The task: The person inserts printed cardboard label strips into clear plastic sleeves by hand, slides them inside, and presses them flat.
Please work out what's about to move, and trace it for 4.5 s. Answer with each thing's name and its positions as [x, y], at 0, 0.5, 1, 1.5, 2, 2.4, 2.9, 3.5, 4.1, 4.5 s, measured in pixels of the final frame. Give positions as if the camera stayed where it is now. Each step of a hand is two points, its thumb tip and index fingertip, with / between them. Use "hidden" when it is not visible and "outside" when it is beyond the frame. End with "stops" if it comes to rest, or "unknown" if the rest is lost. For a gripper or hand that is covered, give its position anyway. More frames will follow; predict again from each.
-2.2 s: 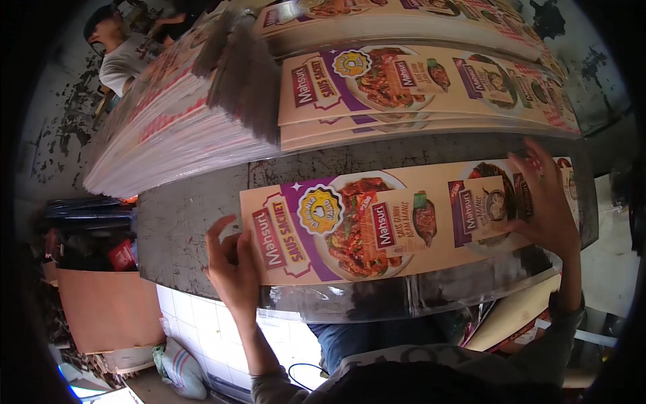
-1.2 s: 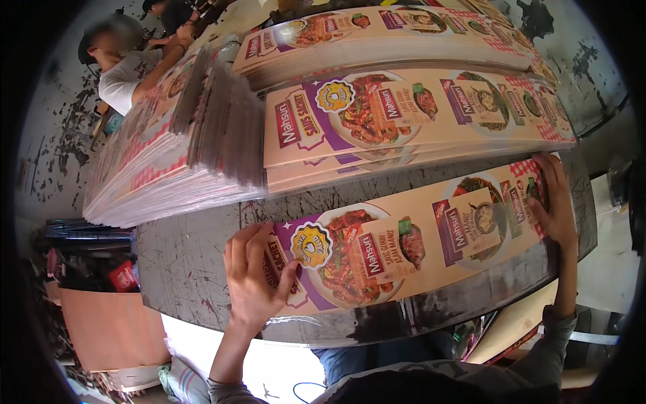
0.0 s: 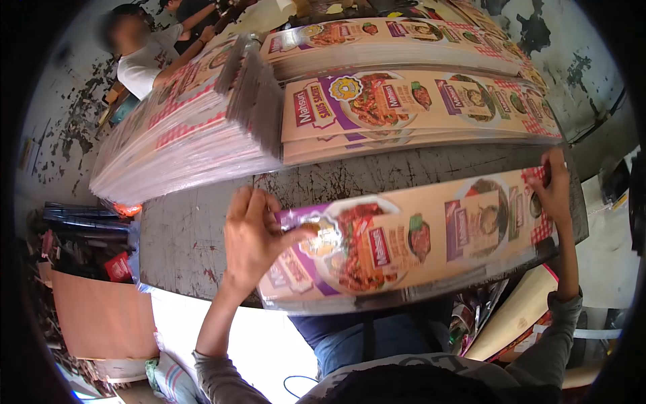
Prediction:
printed Mahsuri cardboard label strip: [420, 239] [414, 212] [415, 213] [415, 218] stops
clear plastic sleeve: [421, 249] [415, 220] stops
left hand: [312, 235]/[274, 217] [323, 220]/[308, 183] [322, 223]/[311, 181] [325, 217]/[307, 189] [286, 192]/[278, 192] [290, 202]/[282, 194] [289, 195]/[281, 193] [297, 204]/[286, 196] stops
right hand: [527, 175]/[543, 165] [468, 207]/[480, 161] [453, 218]/[470, 157] [456, 218]/[472, 166] [477, 180]/[491, 169] [484, 178]/[496, 171] stops

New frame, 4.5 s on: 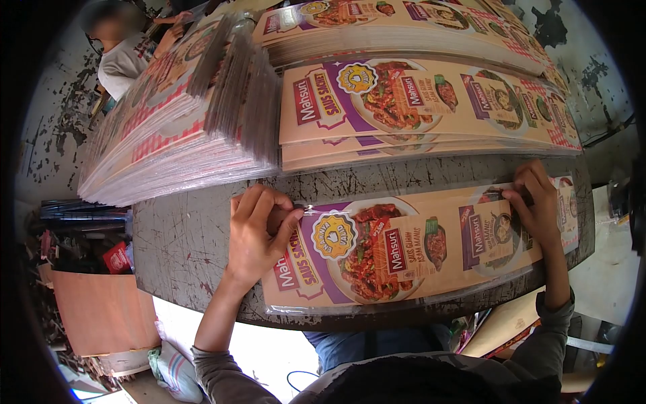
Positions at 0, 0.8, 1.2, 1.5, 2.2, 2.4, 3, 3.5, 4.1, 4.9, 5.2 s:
printed Mahsuri cardboard label strip: [435, 243] [436, 244] [436, 250] [435, 253] [435, 251] [435, 251] [435, 256] [435, 260] [440, 272] [449, 260] [446, 256]
clear plastic sleeve: [435, 245] [436, 245] [436, 246] [435, 249] [435, 245] [435, 246] [435, 250] [435, 256] [441, 267] [450, 256] [447, 253]
left hand: [294, 214]/[283, 210] [295, 212]/[285, 208] [294, 212]/[283, 210] [295, 213]/[284, 209] [292, 213]/[284, 209] [293, 214]/[286, 210] [265, 234]/[252, 221] [259, 259]/[232, 229] [278, 334]/[256, 298] [358, 321]/[349, 304] [379, 313]/[363, 296]
right hand: [506, 193]/[520, 186] [505, 194]/[519, 187] [505, 192]/[519, 187] [507, 189]/[521, 186] [561, 178]/[569, 181] [560, 177]/[569, 183] [559, 176]/[568, 181] [559, 175]/[567, 181] [542, 200]/[553, 189] [451, 314]/[484, 236] [460, 304]/[469, 261]

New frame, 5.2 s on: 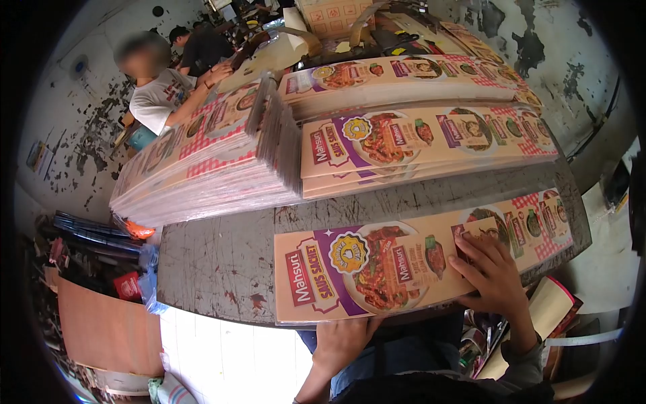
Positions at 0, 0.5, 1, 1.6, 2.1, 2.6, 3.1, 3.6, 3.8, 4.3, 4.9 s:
printed Mahsuri cardboard label strip: [435, 258] [434, 254] [433, 243] [431, 244] [535, 72] [448, 131] [425, 134] stops
clear plastic sleeve: [435, 255] [434, 251] [433, 239] [431, 240] [534, 71] [448, 130] [425, 133] stops
left hand: [383, 314]/[368, 300] [384, 315]/[374, 294] [399, 324]/[384, 291] [405, 327]/[391, 287] [391, 334]/[396, 283] [384, 331]/[391, 284] [388, 332]/[395, 284] [388, 333]/[395, 286] [388, 333]/[395, 286] [392, 332]/[396, 284] [396, 332]/[397, 282]
right hand: [456, 302]/[455, 259] [476, 272]/[466, 250] [476, 263]/[472, 233] [448, 266]/[439, 243] [569, 152]/[569, 121] [484, 147]/[464, 126] [457, 151]/[431, 129] [461, 164]/[431, 130] [459, 115]/[454, 61] [467, 36]/outside [435, 60]/[425, 13]

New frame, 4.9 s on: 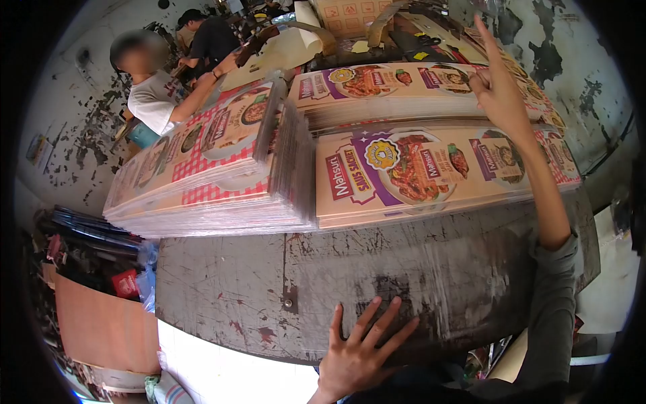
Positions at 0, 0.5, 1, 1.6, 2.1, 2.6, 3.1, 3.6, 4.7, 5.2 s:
printed Mahsuri cardboard label strip: [403, 77] [403, 77] [403, 77] [404, 77] [420, 80] [495, 243] [477, 257] [493, 236] [95, 205] [232, 218]
clear plastic sleeve: [444, 290] [444, 290] [444, 290] [444, 290] [446, 304] [450, 305] [448, 309] [449, 306] [446, 309] [441, 307]
left hand: [410, 369]/[417, 322] [408, 367]/[414, 321] [407, 367]/[416, 321] [406, 367]/[412, 322] [398, 367]/[399, 323] [374, 326]/[356, 282] [364, 302]/[354, 280] [357, 300]/[364, 286] [353, 301]/[359, 297] [338, 284]/[328, 290]
right hand: [478, 78]/[474, 22] [477, 90]/[476, 34] [499, 215]/[496, 190] [455, 105]/[441, 76] [500, 112]/[485, 91] [554, 273]/[553, 255] [510, 278]/[525, 220] [544, 236]/[571, 215] [128, 186]/[154, 144] [287, 215]/[322, 200]

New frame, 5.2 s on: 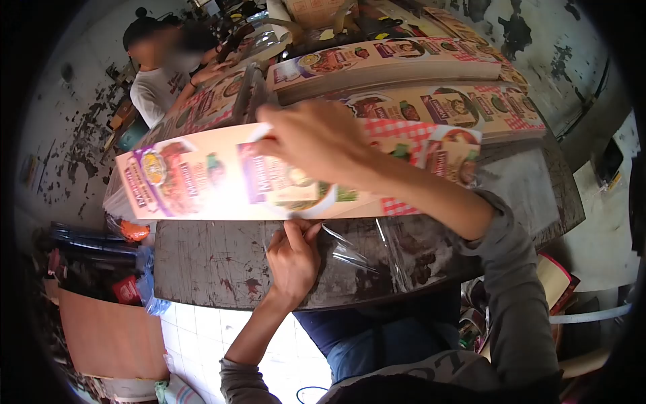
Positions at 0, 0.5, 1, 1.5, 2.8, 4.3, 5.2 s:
printed Mahsuri cardboard label strip: [218, 172] [407, 172] [410, 176] [414, 182] [419, 185] [412, 211] [409, 203]
clear plastic sleeve: [416, 247] [416, 249] [414, 260] [415, 262] [414, 262] [423, 255] [422, 238]
left hand: [311, 225]/[302, 229] [316, 238]/[308, 234] [267, 245]/[258, 233] [264, 246]/[253, 234] [259, 251]/[245, 256] [323, 258]/[302, 207] [324, 252]/[294, 194]
right hand: [258, 153]/[286, 142] [446, 152]/[465, 132] [448, 155]/[460, 132] [449, 162]/[464, 140] [451, 163]/[468, 141] [515, 205]/[518, 165] [500, 182]/[508, 145]

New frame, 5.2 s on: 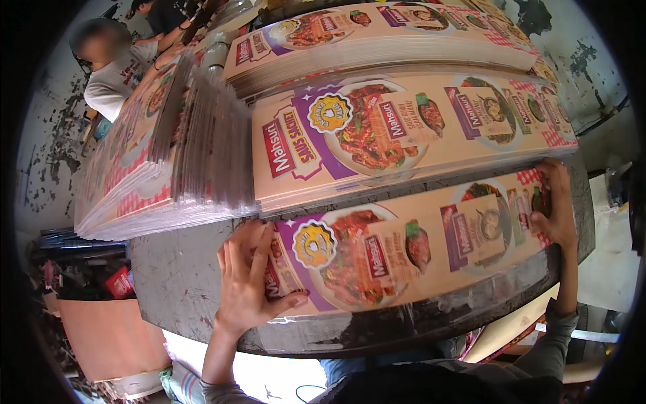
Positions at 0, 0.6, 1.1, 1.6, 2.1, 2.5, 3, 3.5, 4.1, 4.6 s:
printed Mahsuri cardboard label strip: [418, 246] [423, 279] [421, 280] [420, 288] [420, 284] [422, 277] [423, 278] [422, 258] [420, 294] [421, 291]
clear plastic sleeve: [427, 285] [424, 285] [421, 282] [420, 288] [419, 280] [422, 272] [422, 274] [422, 254] [420, 290] [421, 287]
left hand: [309, 297]/[267, 228] [298, 295]/[276, 254] [283, 268]/[268, 258] [272, 262]/[264, 261] [272, 260]/[261, 258] [257, 259]/[248, 258] [261, 251]/[250, 249] [236, 317]/[231, 303] [268, 323]/[251, 311] [260, 318]/[248, 321]
right hand: [527, 218]/[541, 167] [523, 221]/[548, 189] [526, 212]/[546, 195] [529, 204]/[547, 200] [539, 195]/[552, 195] [554, 180]/[559, 182] [554, 182]/[561, 188] [575, 243]/[573, 237] [433, 316]/[445, 313] [433, 316]/[444, 313]

